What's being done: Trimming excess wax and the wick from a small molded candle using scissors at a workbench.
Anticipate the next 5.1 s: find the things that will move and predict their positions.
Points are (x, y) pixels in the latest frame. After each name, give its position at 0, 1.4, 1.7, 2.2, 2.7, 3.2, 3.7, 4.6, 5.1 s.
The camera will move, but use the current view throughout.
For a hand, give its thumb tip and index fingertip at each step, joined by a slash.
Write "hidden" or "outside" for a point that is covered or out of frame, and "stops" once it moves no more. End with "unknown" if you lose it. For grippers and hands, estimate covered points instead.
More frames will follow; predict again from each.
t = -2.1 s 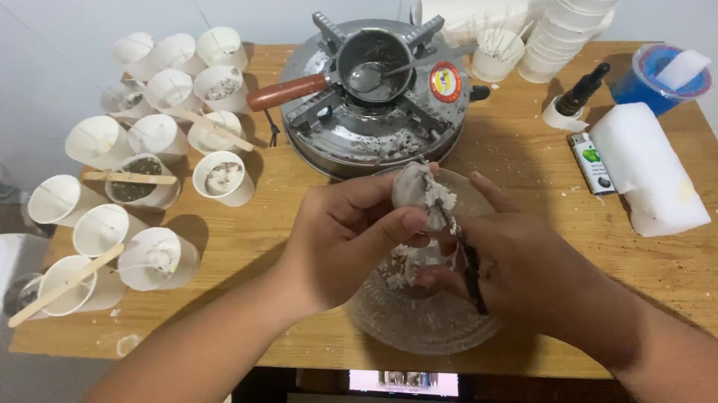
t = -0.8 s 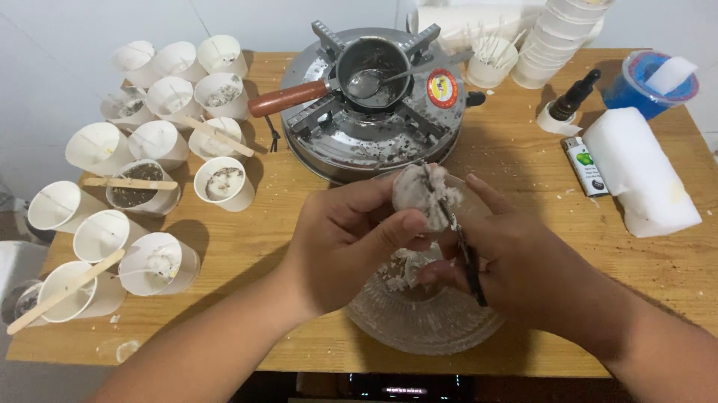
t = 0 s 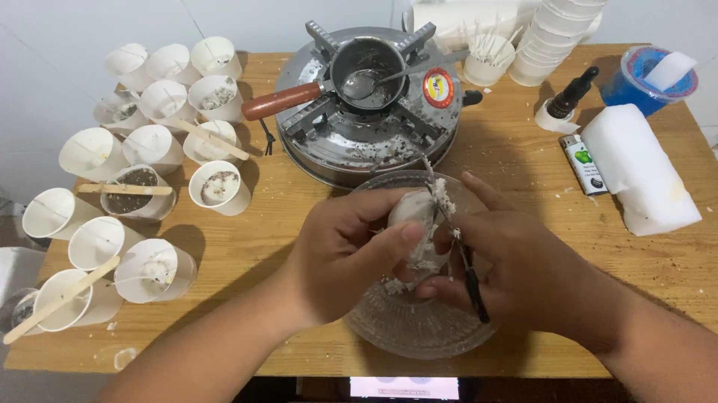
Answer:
small off-white wax candle: (412, 215) (408, 203) (413, 202) (401, 197) stops
left hand: (416, 227)/(425, 242) (395, 211)/(437, 192) (409, 223)/(423, 185) (412, 225)/(405, 181) (407, 225)/(399, 182) (411, 233)/(388, 189) (413, 231)/(400, 190) (409, 227)/(388, 190) (407, 224)/(392, 189)
right hand: (423, 296)/(446, 251) (430, 284)/(436, 233) (428, 293)/(445, 249) (425, 293)/(446, 256) (427, 291)/(449, 261) (429, 287)/(449, 260) (429, 292)/(449, 259) (431, 290)/(447, 257) (434, 279)/(450, 264)

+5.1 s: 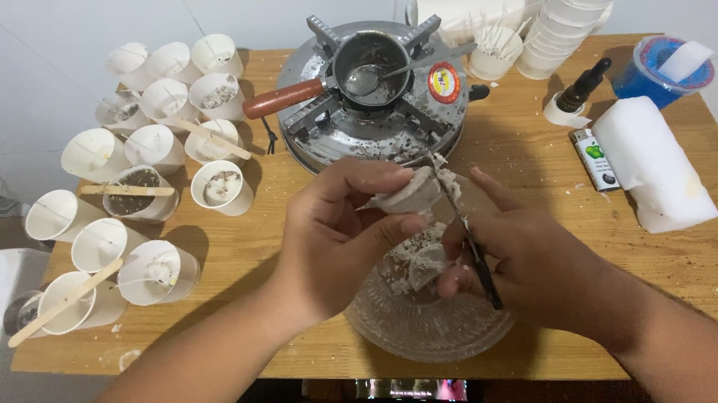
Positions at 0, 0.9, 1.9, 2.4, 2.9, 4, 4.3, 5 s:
left hand: (414, 223)/(398, 187) (413, 216)/(417, 184) (404, 214)/(382, 157) (410, 216)/(391, 147) (408, 222)/(374, 167) (410, 220)/(393, 139) (408, 222)/(390, 139) (417, 228)/(404, 150)
right hand: (441, 279)/(458, 264) (440, 289)/(453, 261) (442, 299)/(453, 263) (439, 292)/(451, 258) (437, 281)/(458, 267) (435, 290)/(462, 268) stops

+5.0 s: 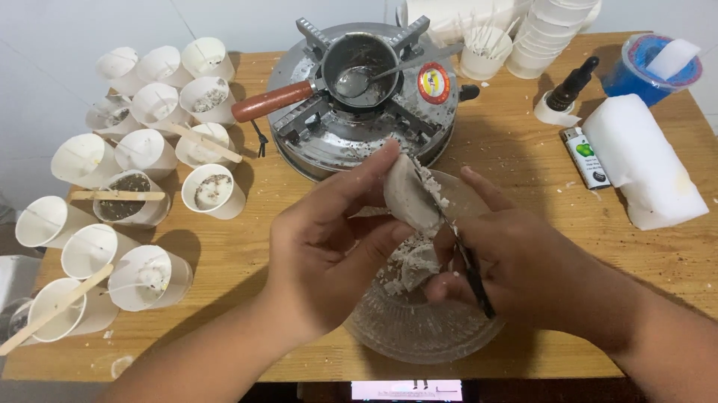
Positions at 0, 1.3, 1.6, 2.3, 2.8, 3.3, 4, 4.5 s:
small off-white wax candle: (411, 197) (418, 202) (418, 199) (423, 203) (420, 200) (405, 199) (403, 213) (393, 206)
left hand: (405, 229)/(390, 151) (410, 234)/(400, 159) (408, 232)/(398, 157) (409, 232)/(405, 154) (402, 229)/(402, 154) (406, 221)/(402, 148) (396, 222)/(408, 155) (401, 228)/(407, 149)
right hand: (427, 289)/(449, 264) (432, 275)/(448, 263) (431, 281)/(454, 263) (434, 290)/(439, 242) (434, 273)/(445, 256) (429, 293)/(442, 250) (422, 290)/(452, 259) (425, 296)/(447, 255)

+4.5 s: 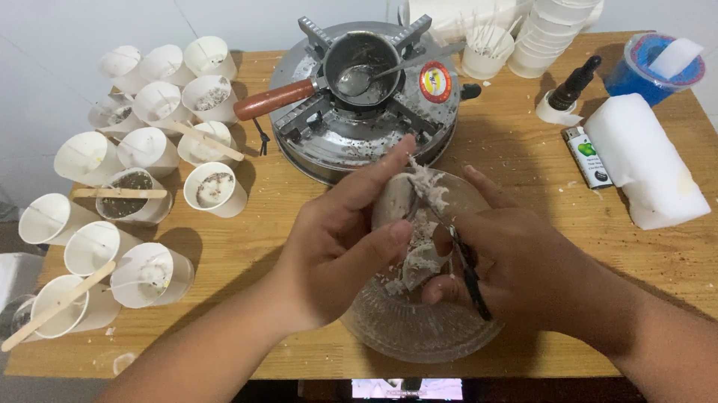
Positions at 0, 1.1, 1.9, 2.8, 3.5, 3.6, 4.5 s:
left hand: (402, 226)/(408, 147) (398, 218)/(416, 159) (401, 222)/(417, 157) (399, 222)/(405, 189) (401, 225)/(404, 191) (402, 222)/(407, 195) (405, 219)/(411, 183)

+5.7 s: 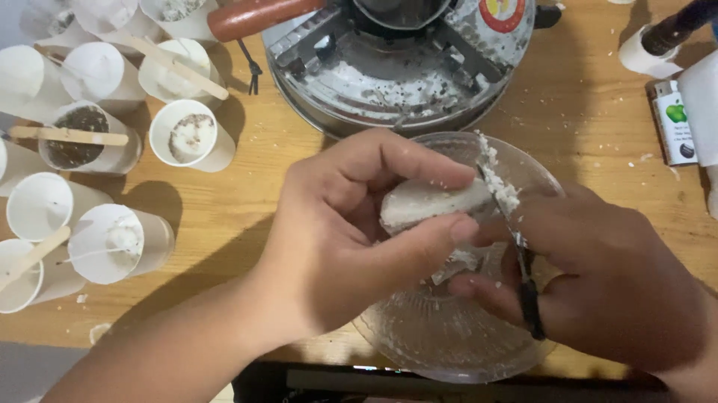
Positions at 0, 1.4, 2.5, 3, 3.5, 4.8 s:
small off-white wax candle: (432, 205) (428, 202) (437, 220) (449, 205) (445, 200) (435, 196)
left hand: (466, 224)/(461, 183) (463, 220)/(457, 186) (475, 245)/(475, 198) (483, 254)/(459, 133) (476, 250)/(473, 158) (468, 250)/(420, 166)
right hand: (465, 289)/(484, 243) (466, 296)/(484, 221) (463, 275)/(487, 210) (463, 281)/(493, 241) (465, 281)/(484, 238) (467, 314)/(477, 246)

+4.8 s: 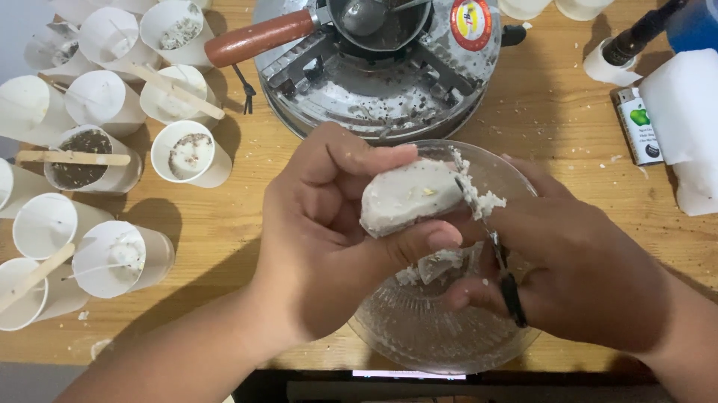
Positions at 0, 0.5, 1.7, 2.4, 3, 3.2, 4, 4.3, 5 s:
small off-white wax candle: (413, 196) (420, 211) (423, 222) (426, 236) (426, 228) (429, 229) (427, 229) (424, 227) (423, 221)
left hand: (444, 242)/(398, 170) (449, 244)/(413, 180) (450, 248)/(423, 188) (454, 253)/(435, 197) (453, 251)/(426, 190) (454, 253)/(432, 194) (454, 255)/(428, 193) (445, 248)/(425, 192) (449, 246)/(427, 185)
right hand: (454, 309)/(461, 245) (452, 301)/(454, 236) (451, 301)/(475, 260) (452, 312)/(478, 267) (450, 300)/(460, 249) (449, 302)/(468, 260) (451, 296)/(473, 267) (448, 305)/(451, 256) (449, 298)/(459, 251)

